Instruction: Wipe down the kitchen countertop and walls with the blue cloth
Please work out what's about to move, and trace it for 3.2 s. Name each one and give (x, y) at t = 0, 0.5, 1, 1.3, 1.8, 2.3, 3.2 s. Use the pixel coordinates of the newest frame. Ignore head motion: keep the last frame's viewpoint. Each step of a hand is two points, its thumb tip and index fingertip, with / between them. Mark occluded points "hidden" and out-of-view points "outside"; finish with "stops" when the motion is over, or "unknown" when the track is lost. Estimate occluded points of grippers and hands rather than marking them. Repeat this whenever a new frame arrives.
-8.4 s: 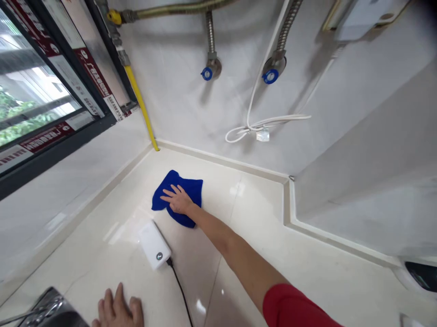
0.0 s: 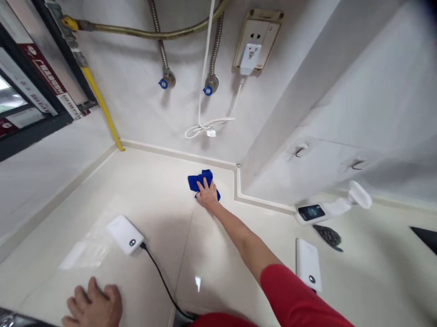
blue cloth: (203, 184) (186, 210) (211, 274) (243, 298) (194, 257) (176, 225) (208, 272)
left hand: (110, 291)/(93, 277) (105, 289)/(91, 281) (103, 295)/(93, 284) (109, 298)/(95, 285) (116, 299)/(101, 289) (115, 298)/(99, 290) outside
right hand: (198, 194)/(198, 182) (186, 227)/(179, 214) (226, 297)/(208, 283) (257, 326)/(237, 305) (200, 280)/(189, 266) (176, 242)/(170, 229) (209, 265)/(201, 255)

